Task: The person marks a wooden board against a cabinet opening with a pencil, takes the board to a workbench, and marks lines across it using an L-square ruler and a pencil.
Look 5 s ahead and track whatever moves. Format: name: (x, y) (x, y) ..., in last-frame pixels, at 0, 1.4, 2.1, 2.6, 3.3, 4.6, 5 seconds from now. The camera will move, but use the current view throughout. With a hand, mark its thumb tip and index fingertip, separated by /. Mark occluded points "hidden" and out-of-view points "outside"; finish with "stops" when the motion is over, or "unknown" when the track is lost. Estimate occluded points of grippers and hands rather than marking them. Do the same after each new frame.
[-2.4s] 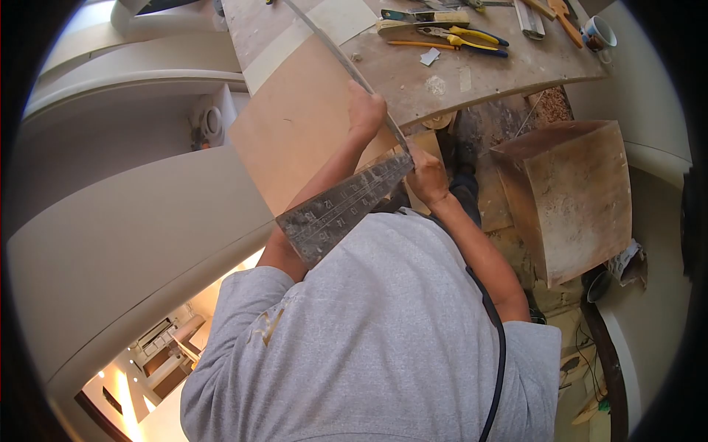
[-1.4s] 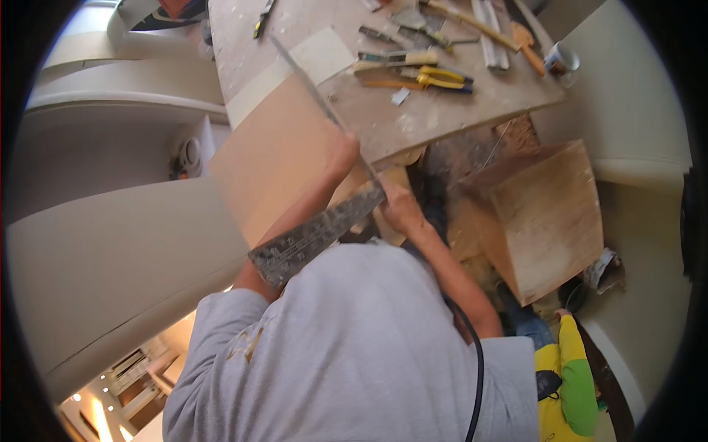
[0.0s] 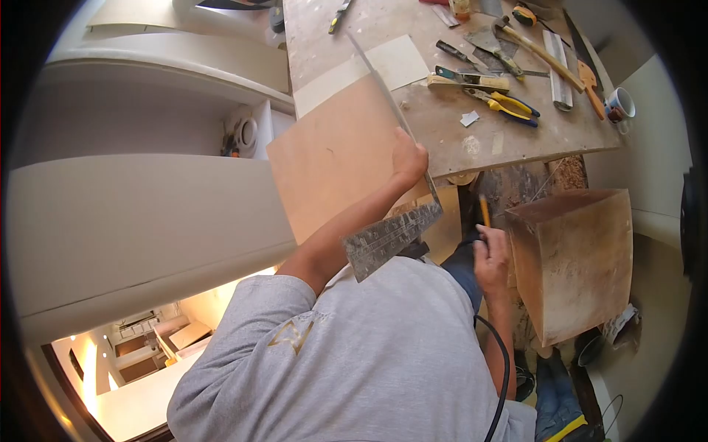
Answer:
yellow pencil: (485, 213) (442, 181) (443, 182) (443, 183) (476, 236) (453, 235) (447, 210)
right hand: (480, 238)/(481, 225) (439, 207)/(439, 184) (438, 207)/(439, 183) (440, 208)/(438, 184) (465, 259)/(469, 236) (445, 231)/(453, 220) (437, 202)/(438, 191)

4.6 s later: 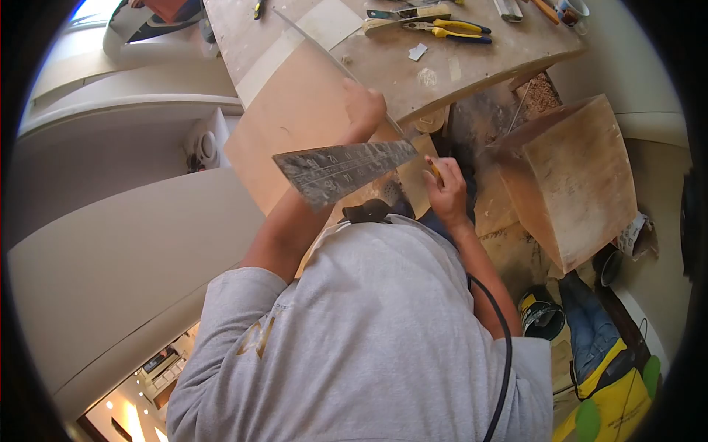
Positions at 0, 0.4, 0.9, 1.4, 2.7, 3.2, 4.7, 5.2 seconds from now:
metal L-square ruler: (394, 126) (394, 124) (394, 126) (393, 125) (393, 125) (394, 126) (364, 148) (382, 119)
yellow pencil: (436, 172) (421, 151) (421, 152) (422, 151) (443, 182) (398, 189) (426, 146) (411, 134)
left hand: (371, 89)/(352, 83) (369, 89)/(350, 82) (369, 89)/(347, 81) (369, 88)/(349, 81) (368, 88)/(353, 83) (369, 87)/(352, 82) (334, 100)/(321, 91) (354, 87)/(335, 80)
right hand: (425, 171)/(430, 157) (408, 144)/(406, 134) (410, 144)/(406, 133) (408, 146)/(406, 135) (430, 175)/(434, 172) (397, 174)/(393, 159) (421, 147)/(426, 152) (397, 136)/(397, 136)

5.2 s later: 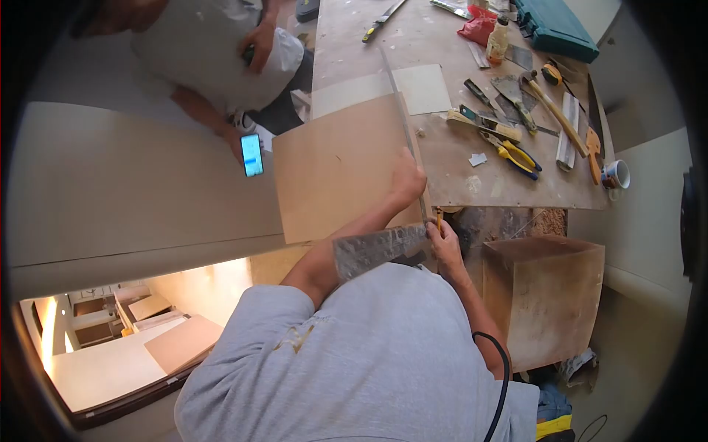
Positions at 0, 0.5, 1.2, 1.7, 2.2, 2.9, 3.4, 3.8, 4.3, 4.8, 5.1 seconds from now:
metal L-square ruler: (425, 201) (425, 192) (424, 186) (425, 185) (425, 186) (425, 185) (425, 187) (428, 189) (427, 189) (425, 185) (404, 171)
yellow pencil: (439, 224) (440, 215) (439, 220) (439, 216) (440, 216) (441, 216) (466, 141) (372, 78) (371, 78) (446, 106) (445, 184)
left hand: (417, 164)/(404, 147) (419, 147)/(407, 136) (414, 128)/(402, 119) (414, 127)/(403, 119) (414, 128)/(403, 119) (414, 128)/(404, 120) (415, 128)/(405, 120) (415, 128)/(404, 120) (414, 128)/(404, 120) (411, 127)/(401, 121) (388, 107)/(376, 100)
right hand: (429, 222)/(427, 219) (431, 213)/(428, 205) (433, 213)/(429, 202) (433, 214)/(428, 205) (433, 213)/(429, 205) (435, 212)/(429, 203) (460, 146)/(452, 152) (363, 76)/(368, 74) (371, 82)/(377, 81) (438, 86)/(435, 103) (442, 183)/(439, 192)

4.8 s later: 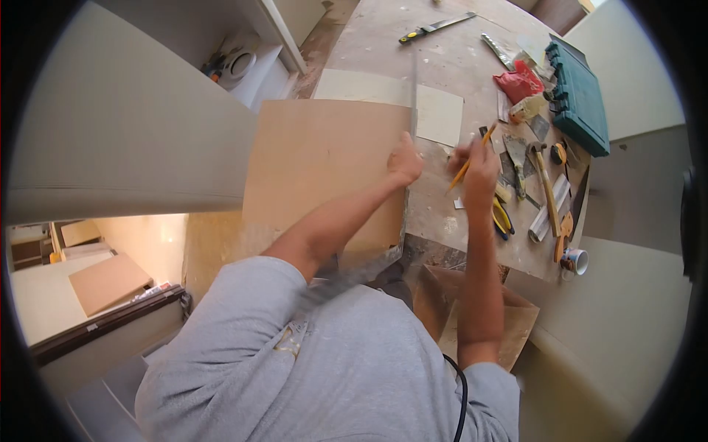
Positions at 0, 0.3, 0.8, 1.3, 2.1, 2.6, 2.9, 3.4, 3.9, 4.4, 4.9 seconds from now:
metal L-square ruler: (406, 210) (394, 192) (386, 210) (395, 205) (394, 207) (394, 211) (394, 211) (396, 211) (396, 204) stops
yellow pencil: (471, 158) (427, 218) (391, 249) (402, 250) stops
left hand: (414, 150)/(407, 139) (405, 124)/(395, 112) (413, 161)/(409, 157) (401, 165)/(387, 150) (409, 152)/(410, 111) (409, 153)/(413, 111) (409, 154)/(412, 111) (410, 154)/(413, 112) (411, 153)/(412, 110) (419, 149)/(407, 118) (418, 149)/(407, 119)
right hand: (473, 136)/(461, 149) (425, 217)/(418, 224) (382, 248)/(380, 251) (396, 250)/(391, 254) (398, 249)/(393, 249) stops

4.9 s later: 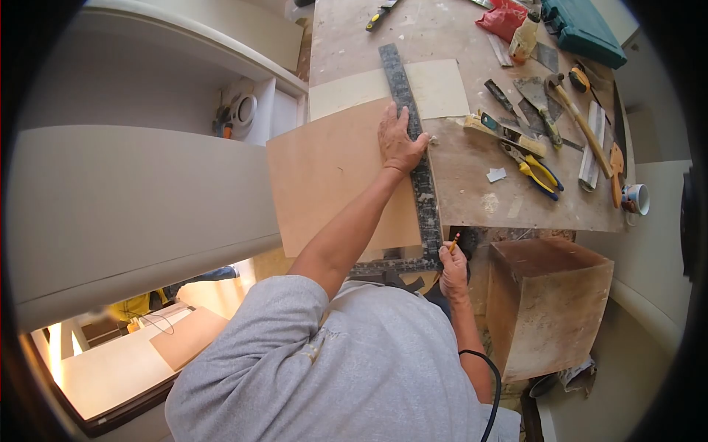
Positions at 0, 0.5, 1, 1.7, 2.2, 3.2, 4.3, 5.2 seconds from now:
left hand: (427, 133)/(404, 106) (427, 132)/(406, 105) (426, 132)/(405, 104) (427, 132)/(406, 105) (422, 154)/(408, 105) (421, 168)/(412, 107) stops

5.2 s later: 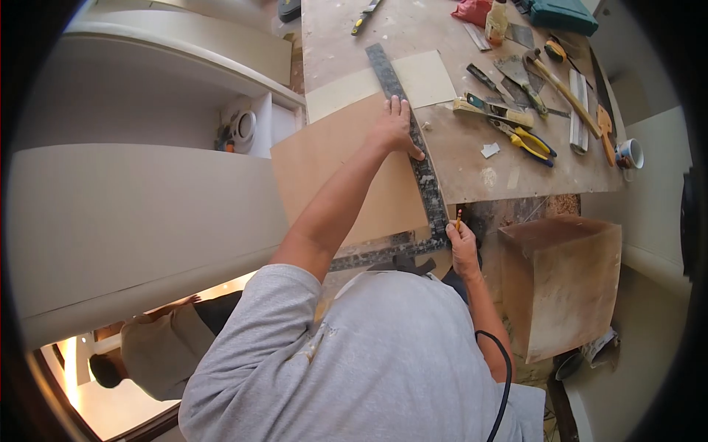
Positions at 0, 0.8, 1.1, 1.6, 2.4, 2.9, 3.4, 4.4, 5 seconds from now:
metal L-square ruler: (428, 186) (426, 179) (426, 180) (425, 180) (428, 188) (429, 188) (429, 188) (351, 182) (369, 45)
yellow pencil: (458, 223) (423, 88) (419, 94) (420, 95) (435, 124) (468, 215) (470, 234) hidden (405, 65)
right hand: (448, 223)/(446, 222) (421, 84)/(419, 80) (417, 92)/(415, 87) (417, 94)/(416, 89) (435, 125)/(432, 119) (468, 215)/(465, 208) (472, 224)/(472, 229) (381, 216)/(379, 218) (390, 18)/(390, 26)

